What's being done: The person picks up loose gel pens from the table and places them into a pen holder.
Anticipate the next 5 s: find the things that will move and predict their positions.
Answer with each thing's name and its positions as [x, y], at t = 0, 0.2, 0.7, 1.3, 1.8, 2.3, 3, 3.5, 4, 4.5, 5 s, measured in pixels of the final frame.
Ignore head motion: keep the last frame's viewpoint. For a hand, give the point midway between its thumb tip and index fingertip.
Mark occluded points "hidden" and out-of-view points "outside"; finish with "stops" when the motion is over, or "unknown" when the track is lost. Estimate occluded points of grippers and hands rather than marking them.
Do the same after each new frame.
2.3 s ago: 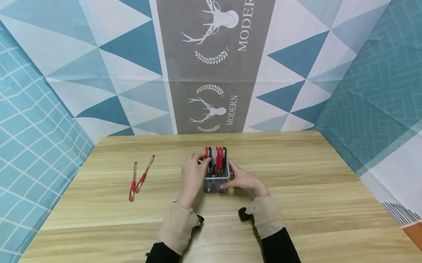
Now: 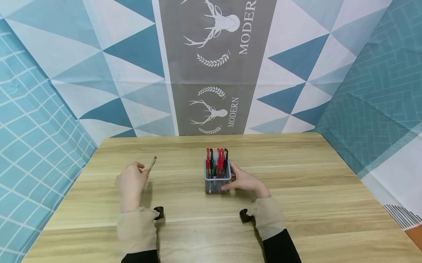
red gel pen: [149, 169] [149, 169] [149, 169] [147, 176] [147, 176] [148, 173] [146, 162] [149, 157] [157, 154] [167, 152] [182, 149]
left hand: [140, 169] [139, 174] [137, 179] [137, 184] [137, 187] [138, 182] [136, 163] [138, 153] [143, 144] [151, 139] [163, 139]

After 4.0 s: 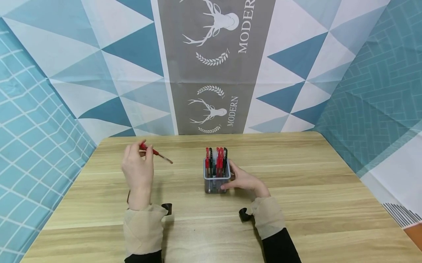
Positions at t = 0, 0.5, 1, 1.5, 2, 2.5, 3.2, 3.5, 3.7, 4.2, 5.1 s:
red gel pen: [156, 153] [166, 151] [181, 148] [201, 157] [206, 161] [208, 159] [210, 159] [209, 159] stops
left hand: [142, 143] [150, 139] [162, 138] [192, 144] [202, 149] [204, 153] [206, 154] [206, 155] [205, 153] [180, 146] [134, 148]

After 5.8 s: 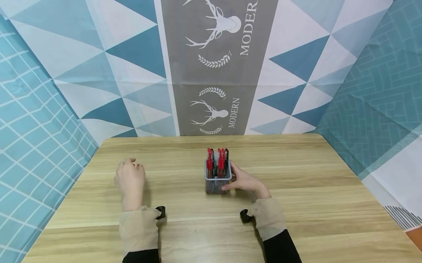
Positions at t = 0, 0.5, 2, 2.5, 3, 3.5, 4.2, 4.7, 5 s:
red gel pen: [137, 180] [137, 180] [134, 185] [133, 185] [126, 174] [125, 166] [139, 152] [157, 149] [169, 149]
left hand: [130, 163] [126, 176] [131, 202] [125, 202] [112, 185] [107, 163] [126, 147] [139, 140] [152, 138]

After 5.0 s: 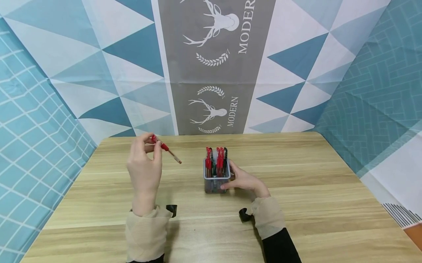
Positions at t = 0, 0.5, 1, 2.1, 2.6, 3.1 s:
red gel pen: [166, 148] [184, 149] [204, 157] [211, 158] stops
left hand: [150, 138] [170, 138] [194, 144] [209, 155] stops

